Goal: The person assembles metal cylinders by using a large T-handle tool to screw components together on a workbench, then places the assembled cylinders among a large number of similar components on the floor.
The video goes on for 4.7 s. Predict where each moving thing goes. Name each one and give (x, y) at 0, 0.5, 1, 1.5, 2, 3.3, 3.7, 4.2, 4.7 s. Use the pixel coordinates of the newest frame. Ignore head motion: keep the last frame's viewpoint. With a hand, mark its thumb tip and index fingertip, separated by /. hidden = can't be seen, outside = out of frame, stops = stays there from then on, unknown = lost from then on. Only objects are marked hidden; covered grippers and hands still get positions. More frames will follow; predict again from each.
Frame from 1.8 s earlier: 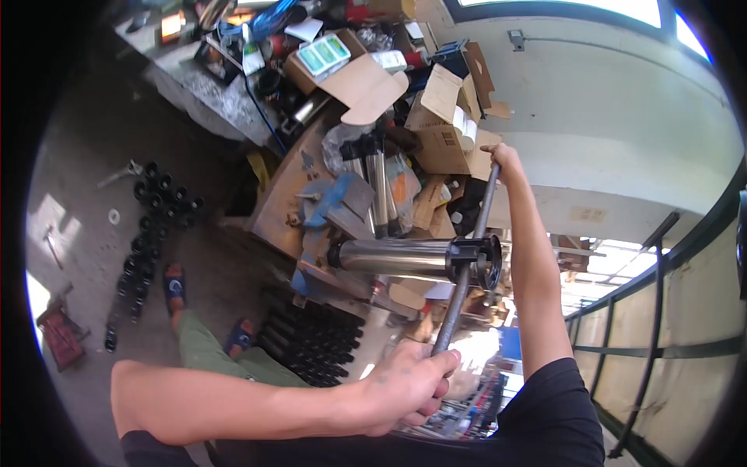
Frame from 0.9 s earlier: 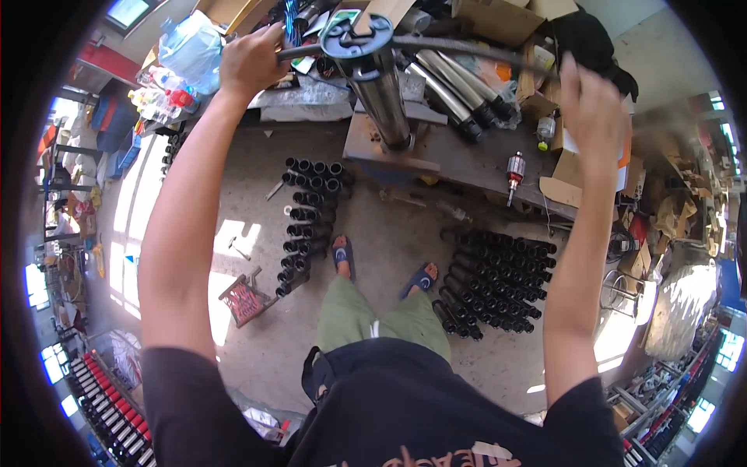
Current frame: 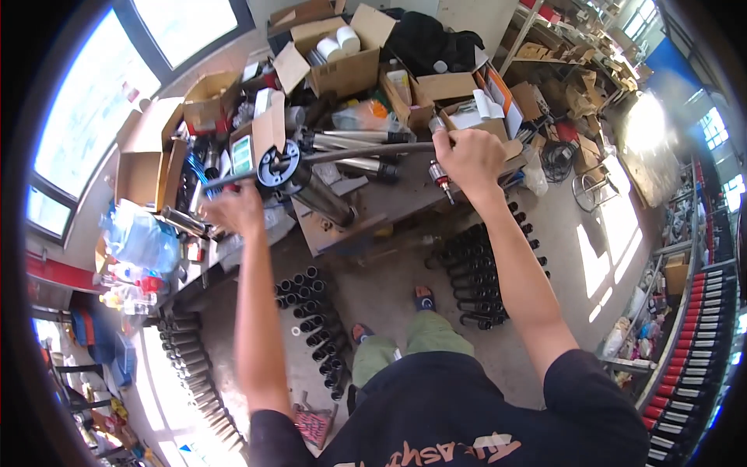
long steel lever bar: (341, 154) (433, 164) (443, 239) (436, 236) (432, 231) (405, 179) (415, 166) (417, 190) (316, 277)
steel cylinder with black end fittings: (313, 193) (352, 185) (378, 187) (351, 228) (310, 201) (311, 186) (314, 174) (310, 180) (318, 192)
left hand: (248, 171)/(207, 197) (329, 172)/(340, 166) (370, 214)/(400, 168) (332, 241)/(360, 209) (307, 192)/(323, 191) (323, 175)/(306, 166) (331, 170)/(303, 161) (330, 158)/(295, 156) (282, 363)/(281, 349)
right hand: (442, 128)/(456, 142) (523, 153)/(524, 162) (476, 278)/(480, 298) (461, 284)/(464, 292) (472, 302)/(480, 311) (508, 209)/(526, 212) (518, 222)/(541, 217) (469, 322)/(492, 336) (305, 359)/(309, 377)

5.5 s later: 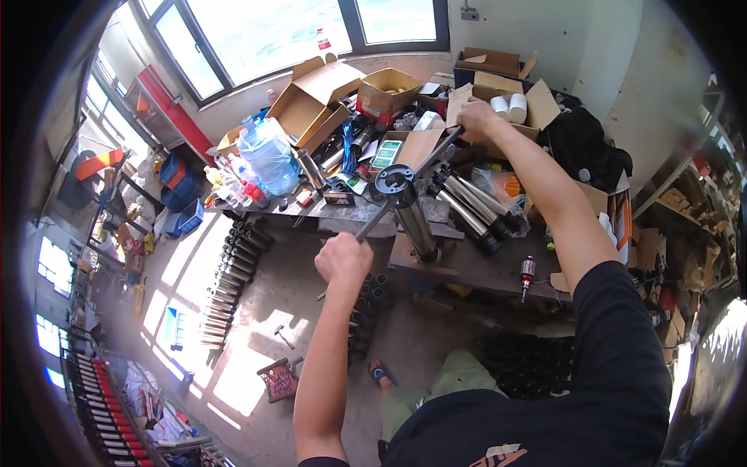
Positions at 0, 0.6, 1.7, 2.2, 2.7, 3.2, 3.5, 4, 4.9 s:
long steel lever bar: (411, 179) (401, 168) (451, 205) (512, 205) (500, 324) (513, 323) (509, 323) (509, 322) (510, 307)
steel cylinder with black end fittings: (411, 219) (411, 219) (411, 219) (399, 222) (394, 280) (416, 280) (410, 271) (423, 269) (406, 272)
left hand: (358, 242)/(349, 249) (344, 205)/(331, 200) (364, 167)/(363, 155) (382, 236)/(391, 215) (391, 271)/(399, 292) (397, 259)/(430, 282) (393, 252)/(423, 273) (402, 254)/(442, 272) (385, 256)/(423, 263)
right hand: (462, 135)/(468, 127) (492, 134)/(496, 130) (513, 251)/(527, 247) (579, 214)/(584, 219) (495, 380)/(494, 389) (502, 371)/(501, 385) (493, 372)/(490, 383) (493, 371)/(491, 383) (493, 353)/(493, 363)

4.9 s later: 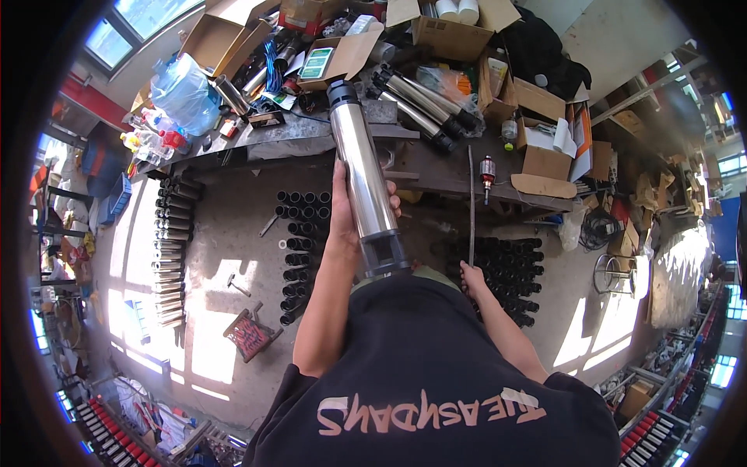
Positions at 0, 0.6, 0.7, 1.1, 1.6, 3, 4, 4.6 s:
steel cylinder with black end fittings: (364, 177) (344, 173) (350, 176) (354, 180) (370, 177) (371, 159) (371, 160) (351, 142)
left hand: (336, 161)/(384, 164) (319, 171)/(365, 168) (324, 165)/(366, 169) (329, 167)/(366, 178) (344, 160)/(382, 172) (345, 157)/(393, 165) (345, 141)/(389, 154) (311, 146)/(366, 135)
right hand: (460, 259)/(462, 270) (453, 245)/(452, 254) (455, 247)/(454, 256) (459, 257)/(459, 265) (459, 261)/(459, 270) (454, 252)/(453, 260) stops

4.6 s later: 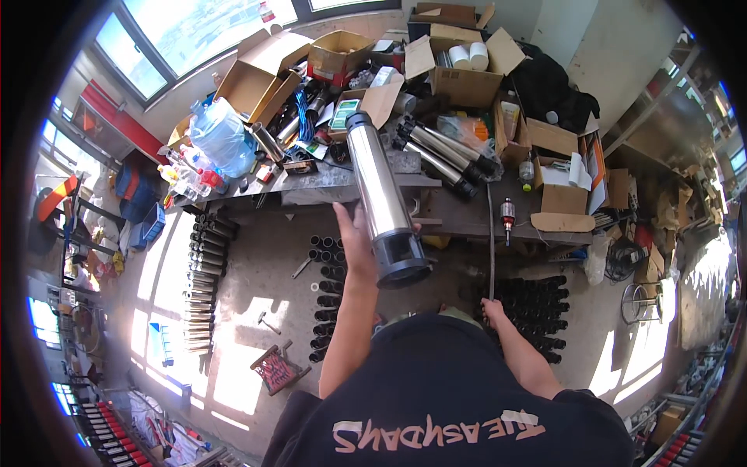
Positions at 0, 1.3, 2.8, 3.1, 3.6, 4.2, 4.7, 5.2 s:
long steel lever bar: (493, 245) (516, 236) (500, 273) (508, 261) (509, 267) (491, 268) (495, 226) (441, 156)
steel cylinder with black end fittings: (381, 193) (462, 284) hidden hidden hidden hidden hidden hidden
steel cylinder with black end fittings: hidden hidden (340, 333) (344, 329) (316, 229) (397, 158) (407, 157) (404, 174)
left hand: (346, 196)/(394, 186) (453, 319)/(460, 296) (348, 335)/(337, 334) (346, 340)/(346, 350) (356, 231)/(335, 204) (406, 124)/(397, 118) (432, 153)/(412, 139) (416, 179)/(424, 152)
right hand: (482, 298)/(482, 303) (503, 304)/(534, 261) (496, 262)/(501, 262) (499, 272)/(495, 278) (508, 321)/(508, 334) (490, 340)/(491, 352) (521, 305)/(526, 318) (518, 242)/(530, 205)

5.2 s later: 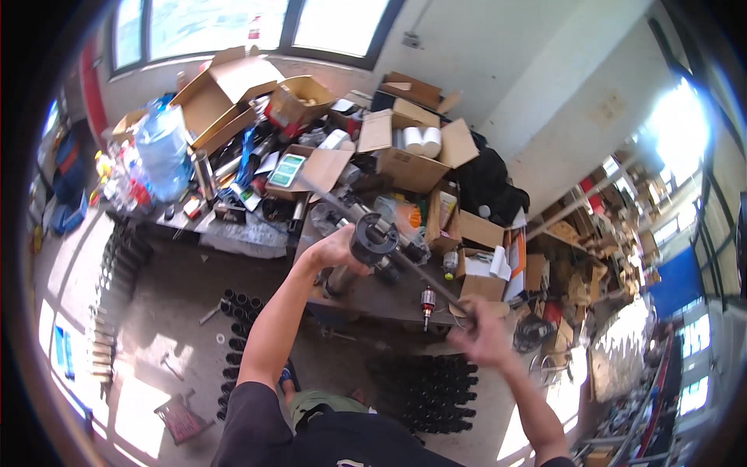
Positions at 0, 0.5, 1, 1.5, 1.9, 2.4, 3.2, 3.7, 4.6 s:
long steel lever bar: (394, 253) (248, 302) (401, 239) (348, 206) (394, 234) (398, 214) (339, 230) (361, 201) (385, 223)
left hand: (366, 272)/(378, 245) (436, 259)/(425, 232) (327, 284)/(325, 297) (262, 234)/(246, 241) (279, 191)/(258, 196) (336, 156)/(317, 152) (266, 287)/(277, 303) (291, 253)/(280, 251) (307, 180)/(295, 175)
right hand: (456, 344)/(472, 311) (287, 377)/(281, 373) (417, 157)/(418, 159) (412, 158)/(417, 170) (438, 267)/(463, 260) (350, 355)/(361, 376) (360, 269)/(370, 263) (418, 155)/(424, 153) (483, 262)/(492, 251)

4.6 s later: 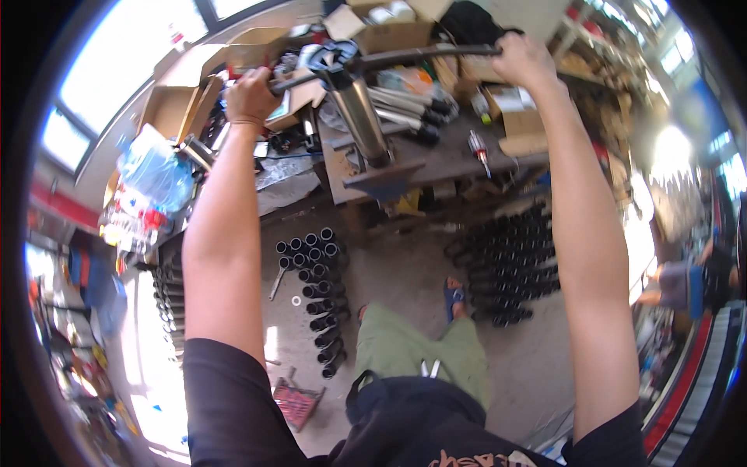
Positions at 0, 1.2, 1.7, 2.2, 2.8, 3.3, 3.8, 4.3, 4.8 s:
long steel lever bar: (379, 60) (564, 119) (490, 147) (481, 152) (476, 150) (476, 158) stops
steel cylinder with black end fittings: (358, 114) (354, 156) (415, 175) (392, 151) (403, 145) (370, 181) (352, 170) (359, 160) (366, 153)
left hand: (280, 74)/(267, 78) (350, 190)/(325, 164) (368, 174)/(434, 173) (352, 143)/(403, 159) (357, 155)/(428, 142) (334, 186)/(385, 165) (317, 173)/(374, 168) (323, 145)/(371, 142) (326, 144)/(385, 133)
right hand: (498, 54)/(501, 45) (522, 234)/(525, 247) (459, 218)/(465, 226) (447, 205)/(449, 213) (449, 212)/(448, 220) (456, 220)/(461, 227) (468, 238)/(473, 241) (481, 243)/(486, 246) (484, 269)/(493, 263)

